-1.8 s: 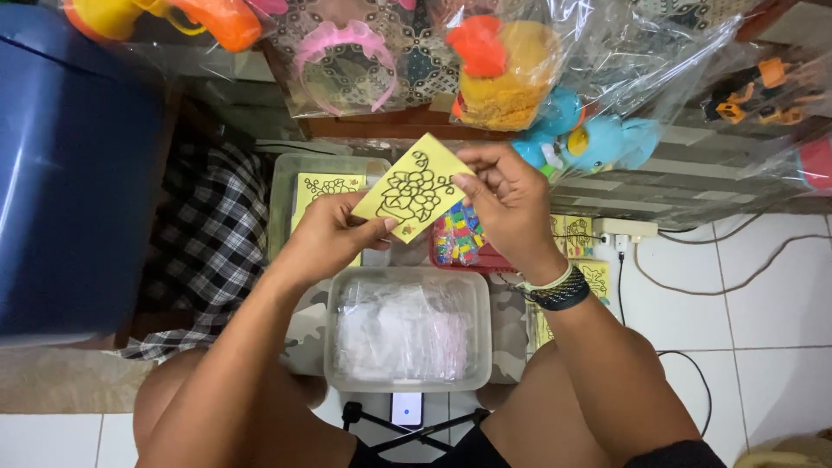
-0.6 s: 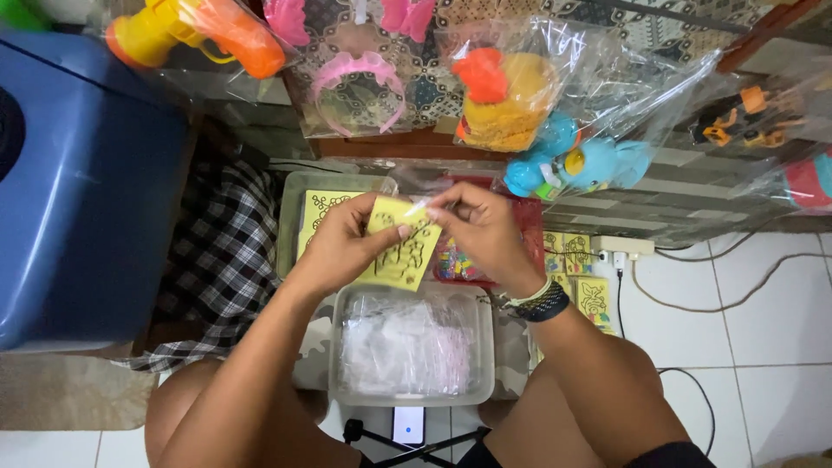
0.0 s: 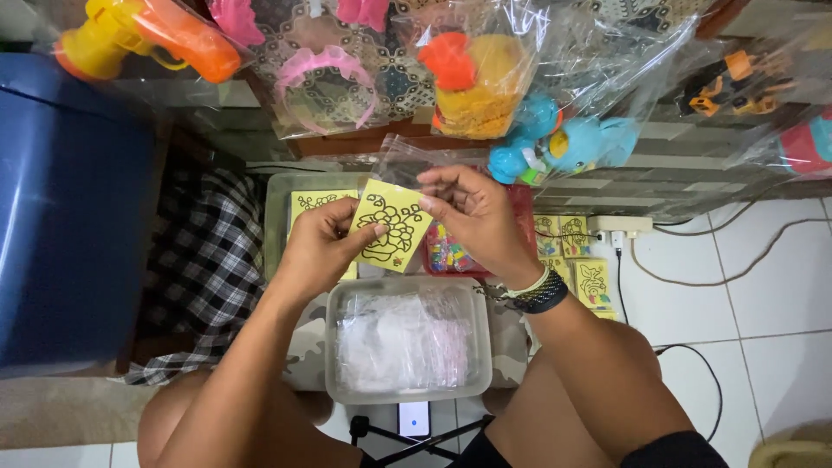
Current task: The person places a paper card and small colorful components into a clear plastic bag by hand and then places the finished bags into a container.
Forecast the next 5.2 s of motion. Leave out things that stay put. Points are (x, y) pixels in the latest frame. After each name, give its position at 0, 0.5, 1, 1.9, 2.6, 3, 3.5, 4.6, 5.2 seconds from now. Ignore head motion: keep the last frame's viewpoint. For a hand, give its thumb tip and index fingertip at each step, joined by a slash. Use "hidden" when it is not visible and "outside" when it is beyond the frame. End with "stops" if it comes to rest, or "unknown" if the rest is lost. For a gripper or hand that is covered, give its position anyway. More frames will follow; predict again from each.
yellow card with potted flower drawing: (393, 226) (388, 233) (349, 201) (331, 193) (383, 226) (384, 229) (384, 222) (404, 241) (396, 242)
clear plastic bag: (400, 202) (397, 210) (354, 174) (332, 162) (397, 228) (398, 231) (392, 213) (410, 220) (400, 226)
strip of colorful packets: hidden hidden hidden hidden (437, 203) (426, 237) (442, 180) (404, 218) (395, 219)
left hand: (379, 234)/(381, 221) (382, 233)/(387, 223) (343, 201)/(340, 190) (324, 194)/(321, 178) (365, 231)/(368, 219) (374, 234)/(380, 220) (366, 230)/(373, 215) (395, 243)/(402, 223) (391, 236)/(394, 226)
right hand: (423, 206)/(422, 186) (421, 204)/(417, 201) (450, 224)/(449, 212) (469, 244)/(452, 235) (428, 230)/(420, 230) (426, 232)/(419, 239) (461, 174)/(455, 169) (411, 202)/(420, 196) (407, 202)/(404, 207)

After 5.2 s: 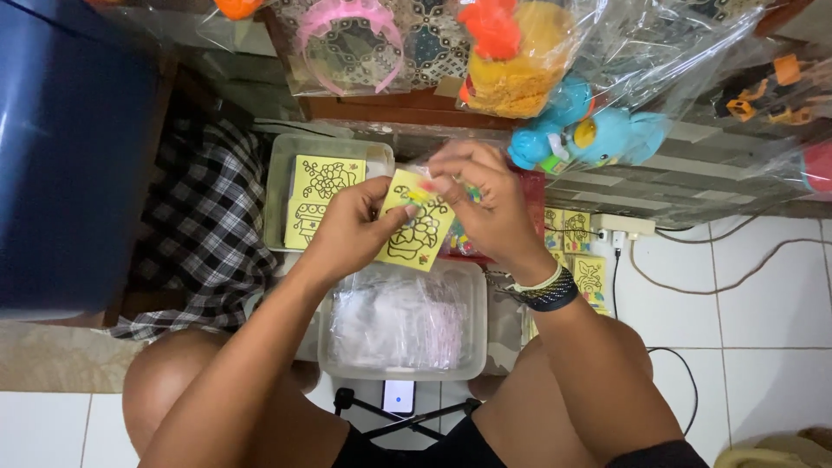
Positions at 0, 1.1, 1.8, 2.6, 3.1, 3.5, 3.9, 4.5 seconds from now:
yellow card with potted flower drawing: (416, 221) (414, 223) (377, 165) (352, 159) (353, 162) (364, 172) (413, 205) (423, 217)
clear plastic bag: (421, 204) (421, 203) (380, 139) (355, 125) (356, 127) (371, 143) (423, 190) (430, 202)
strip of colorful packets: (419, 196) (417, 206) (385, 189) (365, 183) (366, 184) (372, 196) (408, 221) (421, 236)
thin wooden stick: hidden hidden hidden hidden hidden (428, 205) (493, 153) (451, 194)
left hand: (409, 214)/(414, 204) (416, 206)/(417, 201) (368, 167)/(370, 155) (340, 164)/(343, 147) (342, 165)/(344, 148) (351, 173)/(354, 160) (397, 210)/(401, 197) (413, 223)/(418, 209)
right hand: (434, 179)/(429, 184) (428, 195)/(425, 184) (455, 176)/(449, 163) (419, 248)/(413, 225) (422, 242)/(418, 236) (456, 207)/(439, 205) (513, 150)/(515, 155) (449, 188)/(460, 187)

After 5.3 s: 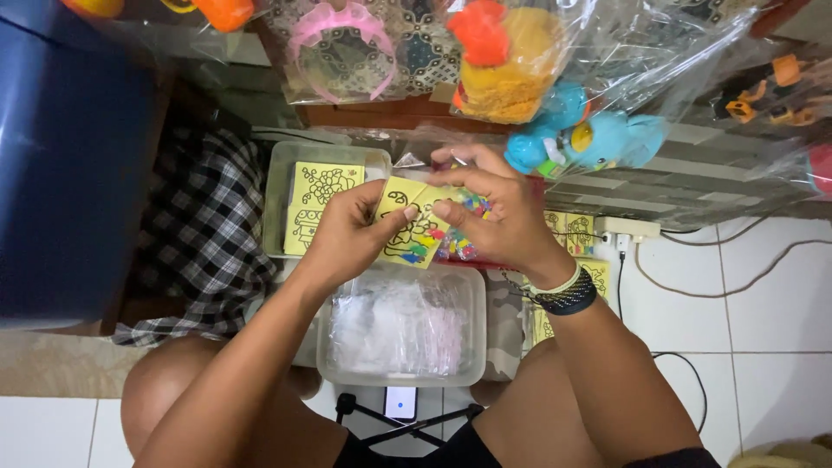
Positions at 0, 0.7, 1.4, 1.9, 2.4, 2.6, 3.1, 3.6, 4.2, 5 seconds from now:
yellow card with potted flower drawing: (412, 224) (406, 211) (411, 215) (395, 211) (404, 215) (406, 212) (407, 202) (406, 197) (715, 218) (533, 314)
clear plastic bag: (417, 202) (409, 184) (420, 182) (398, 187) (405, 207) (406, 207) (407, 199) (406, 196) (715, 218) (533, 314)
strip of colorful packets: (421, 246) (422, 233) (428, 236) (412, 230) (423, 232) (426, 229) (426, 224) (436, 218) (700, 220) hidden
left hand: (415, 216)/(413, 218) (408, 204)/(403, 206) (387, 187)/(381, 137) (393, 191)/(394, 159) (387, 187)/(385, 189) (388, 191)/(384, 193) (394, 195)/(371, 222) (399, 222)/(383, 232) (364, 313)/(362, 293) (376, 302)/(377, 287)
right hand: (432, 203)/(425, 179) (444, 182)/(439, 166) (469, 160)/(452, 180) (445, 180)/(461, 120) (438, 184)/(436, 177) (439, 181)/(441, 184) (428, 191)/(434, 186) (429, 186)/(434, 187) (747, 227)/(686, 209) (534, 331)/(538, 324)

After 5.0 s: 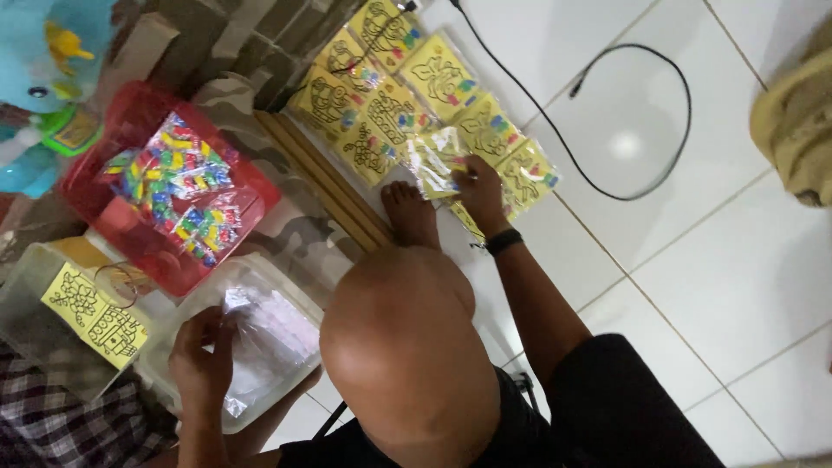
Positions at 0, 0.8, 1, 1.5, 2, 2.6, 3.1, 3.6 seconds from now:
yellow card with potted flower drawing: (437, 162) (350, 144) (345, 148) (359, 138) hidden hidden hidden hidden
clear plastic bag: (437, 162) (350, 144) (345, 148) (359, 138) hidden hidden hidden hidden
clear plastic bag: (244, 319) (247, 320) (252, 314) (201, 298) outside outside outside (7, 357)
left hand: (232, 326)/(220, 313) (233, 331)/(222, 316) (232, 328)/(223, 314) (190, 340)/(185, 325) outside outside outside outside
right hand: (455, 177)/(457, 163) (343, 116)/(346, 100) (330, 118)/(324, 91) (453, 147)/(448, 134) outside outside outside outside

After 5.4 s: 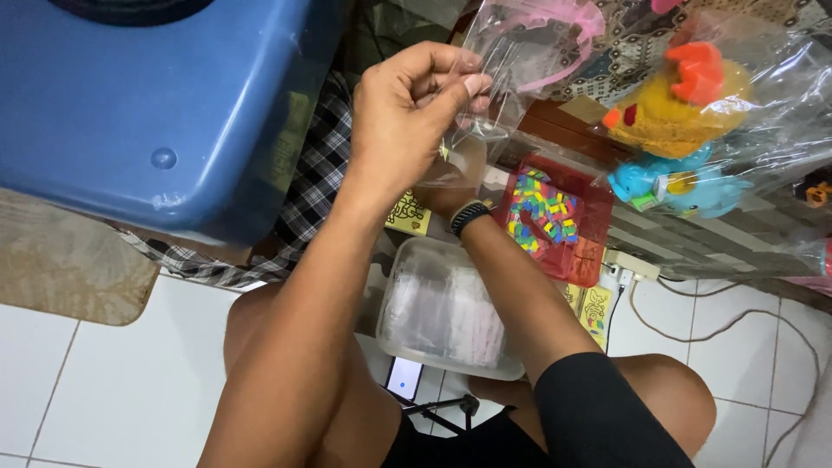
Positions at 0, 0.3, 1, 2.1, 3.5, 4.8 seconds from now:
clear plastic bag: (484, 97) (479, 94) (489, 104) (501, 96) (509, 244) (534, 235)
yellow card with flower drawing: hidden hidden hidden (504, 237) (575, 201) (586, 206)
left hand: (478, 89)/(477, 70) (478, 85)/(474, 69) (478, 93)/(477, 78) (476, 118)/(476, 104) (509, 224)/(518, 211) (525, 224)/(527, 212)
right hand: (434, 148)/(419, 145) (421, 149)/(436, 154) (418, 205)/(424, 168) (530, 224)/(532, 225) (620, 195)/(621, 190) (628, 191)/(623, 177)

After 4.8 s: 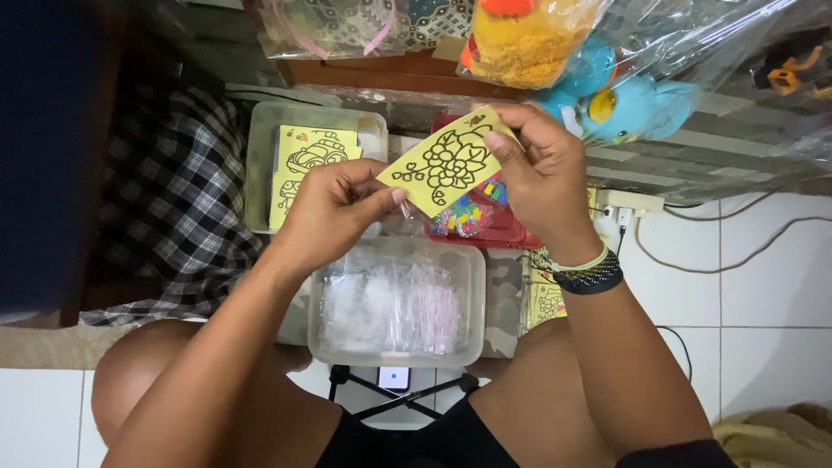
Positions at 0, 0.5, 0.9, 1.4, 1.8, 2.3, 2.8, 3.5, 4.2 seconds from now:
clear plastic bag: (413, 205) (409, 199) (397, 201) (390, 154) (354, 124) (355, 127) (368, 137) (407, 179) (418, 199)
yellow card with flower drawing: (449, 161) (413, 191) (390, 224) (377, 181) (347, 154) (347, 157) (359, 168) (394, 201) (409, 211)
strip of colorful packets: hidden hidden hidden hidden hidden hidden (488, 169) (483, 144) (444, 188)
left hand: (397, 197)/(402, 181) (397, 201)/(403, 200) (394, 192)/(405, 179) (364, 185)/(372, 164) (337, 158)/(342, 140) (336, 160)/(336, 152) (353, 169)/(352, 163) (376, 205)/(377, 191) (394, 219)/(400, 205)
right hand: (490, 132)/(480, 116) (441, 162)/(446, 148) (413, 198)/(412, 188) (471, 156)/(469, 145) (455, 228)/(457, 185) (477, 208)/(470, 201) (509, 165)/(501, 154) (500, 152)/(502, 126) (455, 177)/(446, 165)

